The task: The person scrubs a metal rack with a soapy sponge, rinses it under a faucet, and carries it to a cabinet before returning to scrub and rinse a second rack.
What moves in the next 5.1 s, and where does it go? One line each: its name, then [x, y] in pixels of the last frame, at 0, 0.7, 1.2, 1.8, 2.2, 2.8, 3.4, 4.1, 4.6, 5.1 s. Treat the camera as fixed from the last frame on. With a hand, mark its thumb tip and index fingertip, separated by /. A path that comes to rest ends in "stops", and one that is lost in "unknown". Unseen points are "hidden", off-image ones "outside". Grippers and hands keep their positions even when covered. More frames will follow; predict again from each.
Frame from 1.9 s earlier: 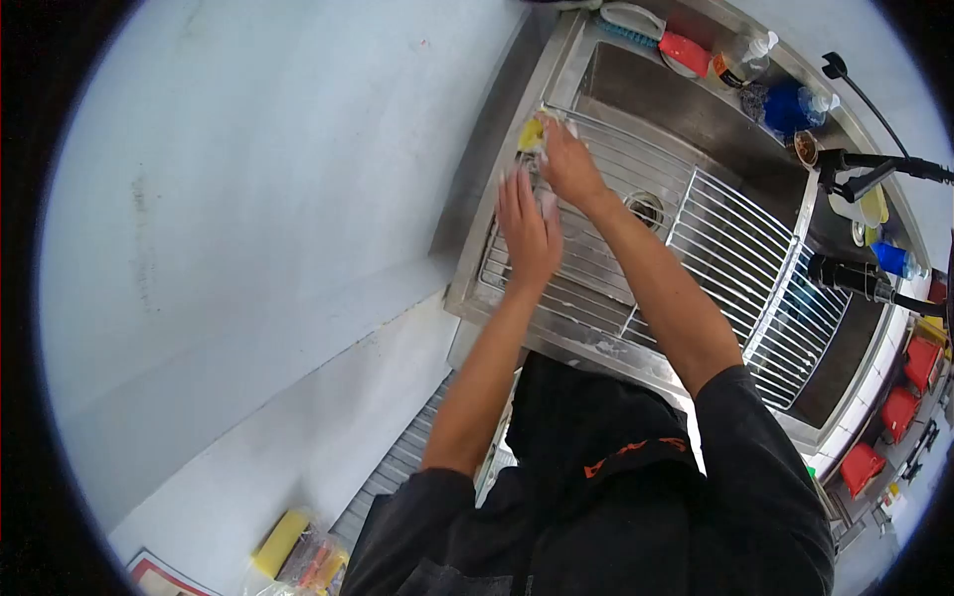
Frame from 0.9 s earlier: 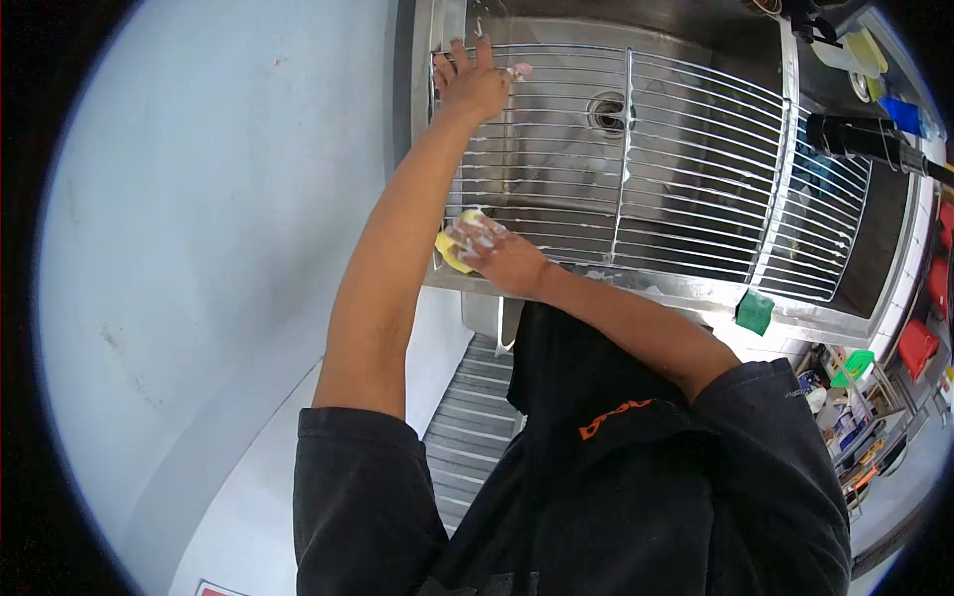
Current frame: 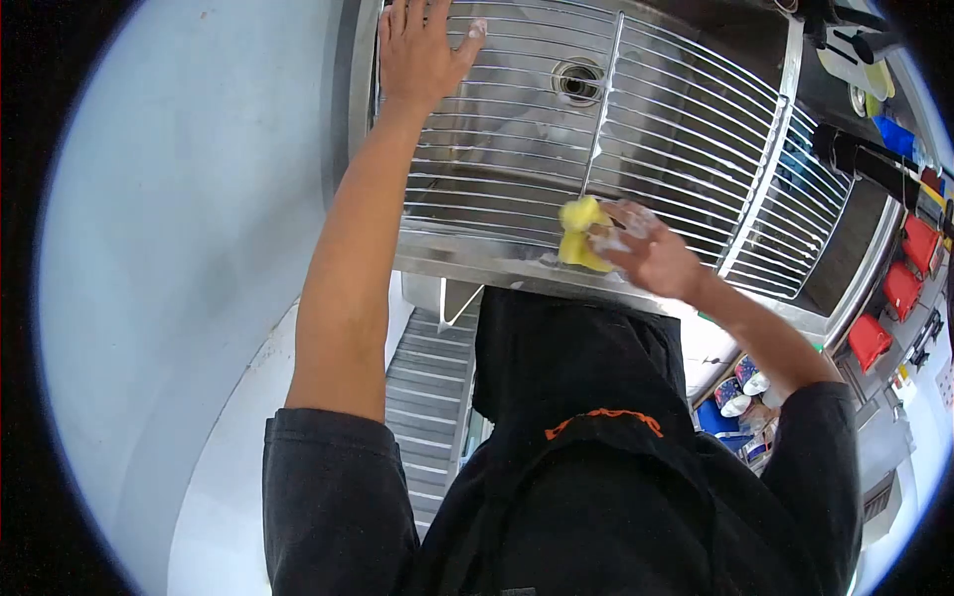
metal wire rack: [656, 145] [654, 142] [656, 144] [674, 158] [705, 161] [680, 153] [738, 157] [678, 128] [698, 118] [665, 105]
yellow sponge: [587, 235] [581, 196] [532, 183] [602, 168] [808, 248] [804, 239] [846, 303] [844, 249] [844, 190] [887, 163]
left hand: [478, 26]/outside [473, 19]/outside [468, 17]/outside [478, 14]/outside [465, 24]/outside [642, 154]/[606, 133] [656, 93]/[625, 75] [615, 90]/[580, 72] [748, 225]/[740, 174] [618, 168]/[593, 130]
right hand: [618, 259]/[591, 245] [582, 230]/[560, 209] [546, 204]/[528, 183] [610, 206]/[612, 176] [825, 270]/[839, 262] [824, 238]/[815, 239] [873, 309]/[857, 304] [864, 252]/[850, 249] [884, 216]/[876, 202] [916, 198]/[920, 194]

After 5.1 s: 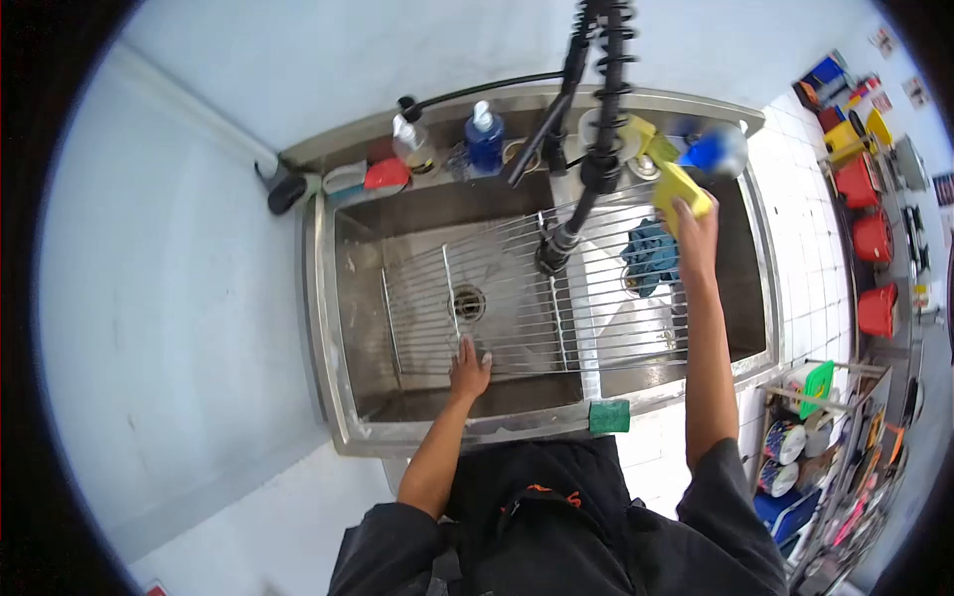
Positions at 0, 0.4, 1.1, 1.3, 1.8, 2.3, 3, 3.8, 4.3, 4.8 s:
yellow sponge: [678, 194] [637, 135] stops
black faucet spray head with hose: [558, 247] [558, 247] [558, 247] [558, 247] [558, 247] [558, 247] [558, 247] [695, 172] [713, 204] [708, 230]
left hand: [490, 355]/[468, 336] [490, 360]/[476, 352] [513, 287]/[527, 293] [519, 244]/[529, 260] [544, 225]/[542, 237] [557, 282]/[559, 294] [567, 229]/[565, 229] [571, 310]/[544, 280] [675, 232]/[659, 188] [687, 341]/[684, 293]
right hand: [676, 199]/[689, 187] [629, 139]/[644, 137] [554, 236]/[549, 237] [544, 242]/[539, 254] [546, 263]/[530, 261] [520, 206]/[512, 216] [565, 263]/[583, 224] [706, 177]/[695, 159] [718, 203]/[711, 194] [711, 232]/[709, 225]

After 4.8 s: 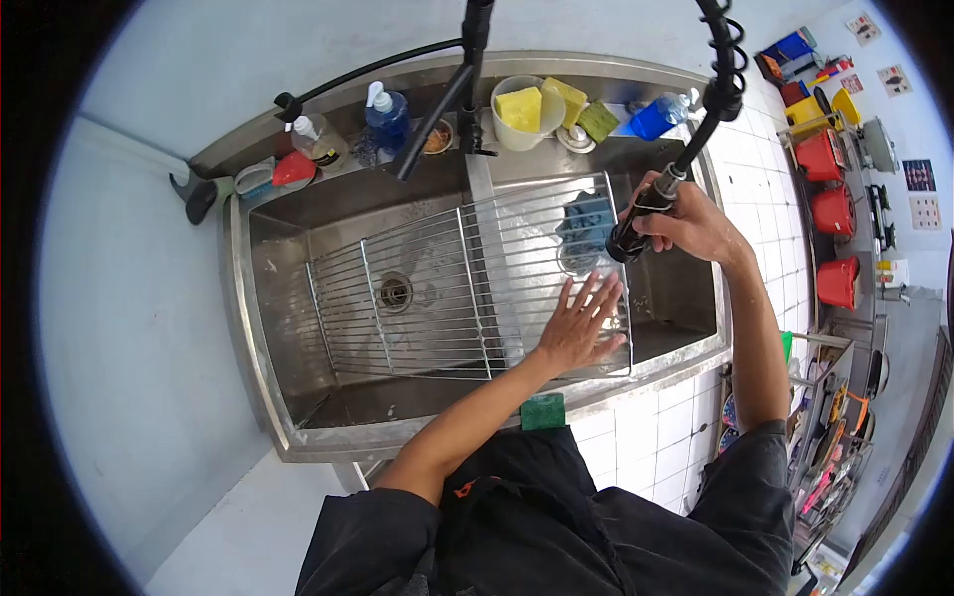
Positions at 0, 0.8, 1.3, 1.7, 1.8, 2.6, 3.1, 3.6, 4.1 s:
metal wire rack: [438, 297] [438, 275] [437, 283] [430, 285] [429, 286] [423, 283] [423, 280] [415, 275] [428, 277]
black faucet spray head with hose: [641, 221] [653, 237] [658, 261] [638, 270] [631, 269] [576, 251] [542, 222] [519, 195] [497, 207]
left hand: [621, 338]/[617, 285] [615, 272]/[613, 223] [639, 334]/[631, 290] [574, 345]/[605, 333] [564, 347]/[596, 336] [576, 314]/[574, 274] [472, 306]/[448, 282] [479, 210]/[450, 189] [386, 244]/[369, 236]
right hand: [645, 223]/[643, 214] [650, 238]/[657, 228] [654, 256]/[662, 246] [635, 266]/[644, 260] [625, 267]/[635, 261] [579, 246]/[585, 235] [551, 221]/[549, 210] [531, 194]/[525, 175] [515, 208]/[506, 193]

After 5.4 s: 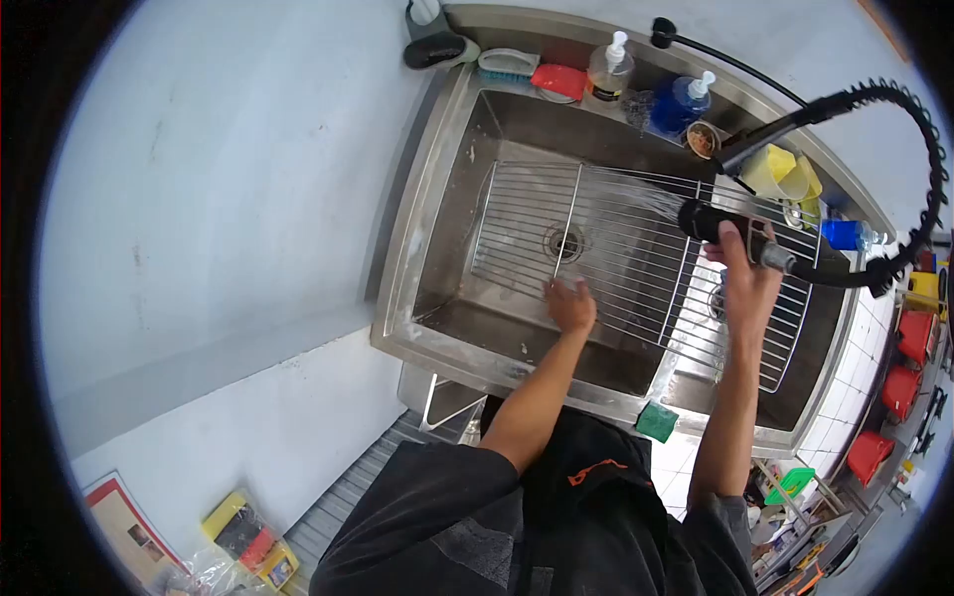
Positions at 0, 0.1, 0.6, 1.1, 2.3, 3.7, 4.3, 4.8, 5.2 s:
black faucet spray head with hose: [721, 231] [705, 255] [681, 246] [679, 221] [689, 253] [672, 220] [662, 185] [692, 243] [694, 229]
left hand: [580, 281]/[552, 278] [591, 279]/[562, 276] [556, 249]/[531, 249] [530, 235]/[505, 235] [516, 239]/[496, 241] [489, 265]/[497, 280] [496, 276]/[506, 282] [496, 275]/[508, 282] [501, 270]/[511, 280]
right hand: [724, 228]/[728, 226] [714, 250]/[719, 249] [692, 243]/[694, 231] [698, 214]/[699, 204] [698, 248]/[711, 246] [686, 219]/[690, 210] [689, 188]/[685, 171] [694, 240]/[700, 236] [700, 224]/[704, 216]

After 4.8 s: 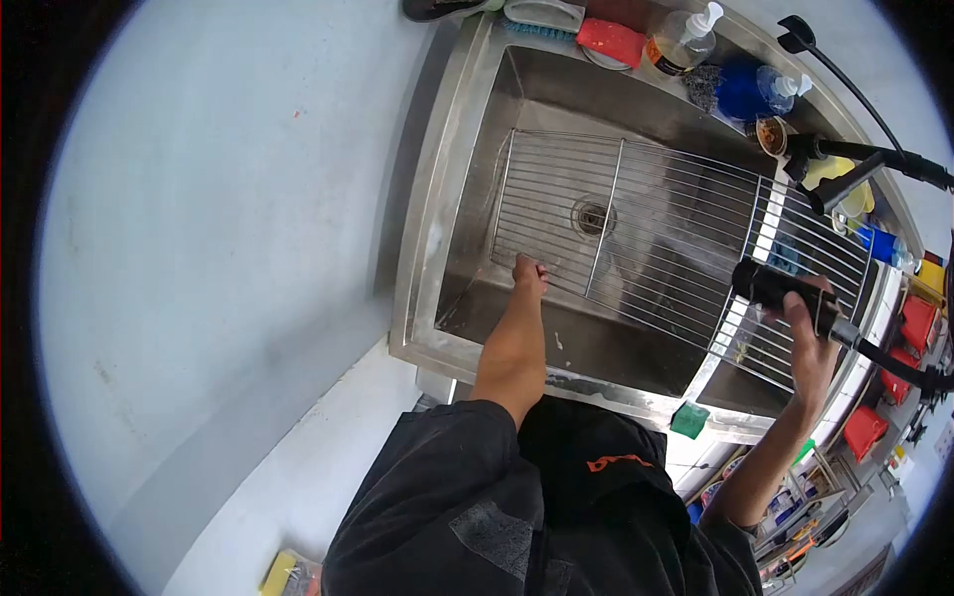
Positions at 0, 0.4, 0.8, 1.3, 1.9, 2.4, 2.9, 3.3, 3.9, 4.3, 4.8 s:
black faucet spray head with hose: [781, 295] [785, 279] [790, 275] [811, 316] [807, 314] [808, 316] [761, 332] [744, 312] [766, 255] [764, 230] [797, 319]
left hand: [519, 254]/[532, 261] [524, 248]/[536, 260] [611, 234]/[571, 229] [607, 256]/[582, 233] [692, 299]/[693, 261] [644, 248]/[613, 226] [577, 236]/[551, 227] [545, 245]/[518, 248] [537, 220]/[509, 226] [595, 218]/[561, 217] [669, 283]/[635, 252]
right hand: [788, 297]/[788, 284] [796, 279]/[796, 262] [801, 276]/[803, 260] [817, 316]/[821, 306] [810, 317]/[816, 305] [811, 317]/[816, 305] [775, 341]/[780, 323] [766, 322]/[765, 297] [798, 274]/[800, 249] [795, 248]/[803, 224] [797, 310]/[799, 300]

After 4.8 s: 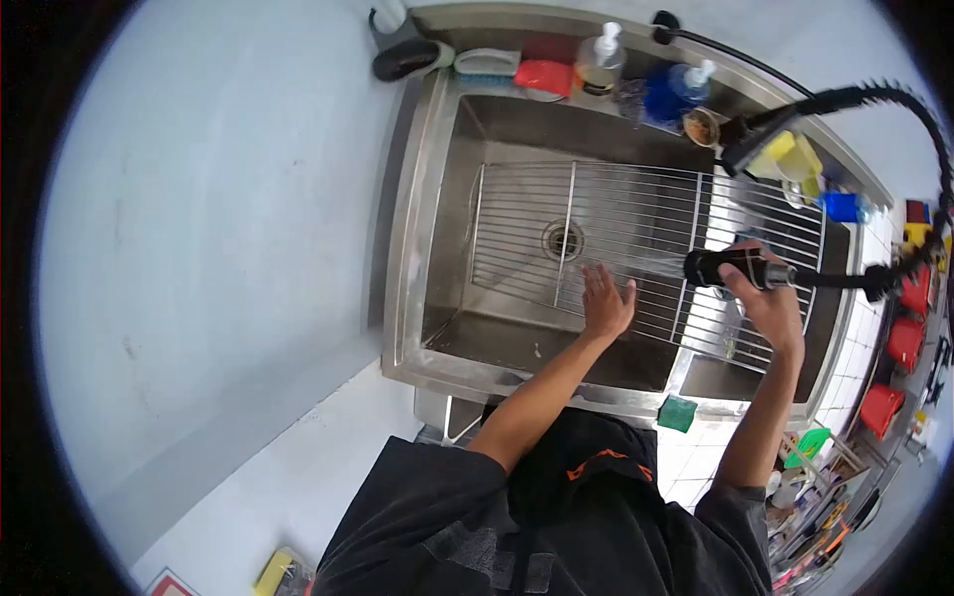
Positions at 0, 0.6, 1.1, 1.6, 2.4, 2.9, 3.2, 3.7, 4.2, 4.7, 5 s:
metal wire rack: [629, 249] [648, 249] [648, 249] [648, 249] [648, 249] [648, 249] [648, 249] [615, 262] [608, 266] [604, 268] [600, 267]
black faucet spray head with hose: [726, 270] [724, 256] [729, 265] [729, 265] [790, 234] [808, 251] [820, 251] [826, 287] [806, 259] [796, 256] [797, 263]
left hand: [632, 284]/[597, 261] [720, 291]/[705, 259] [712, 257]/[697, 226] [741, 290]/[740, 251] [823, 219]/[826, 196] [826, 216]/[789, 220] [817, 223]/[798, 217] [790, 209]/[780, 203] [740, 211]/[732, 200] [724, 186]/[707, 194] [694, 181]/[676, 191]
right hand: [730, 266]/[735, 258] [713, 223]/[698, 222] [710, 226]/[687, 206] [770, 301]/[801, 264] [814, 270]/[842, 243] [827, 286]/[851, 262] [838, 288]/[862, 263] [838, 295]/[857, 271] [818, 272]/[830, 259] [807, 267]/[819, 254] [806, 269]/[817, 256]

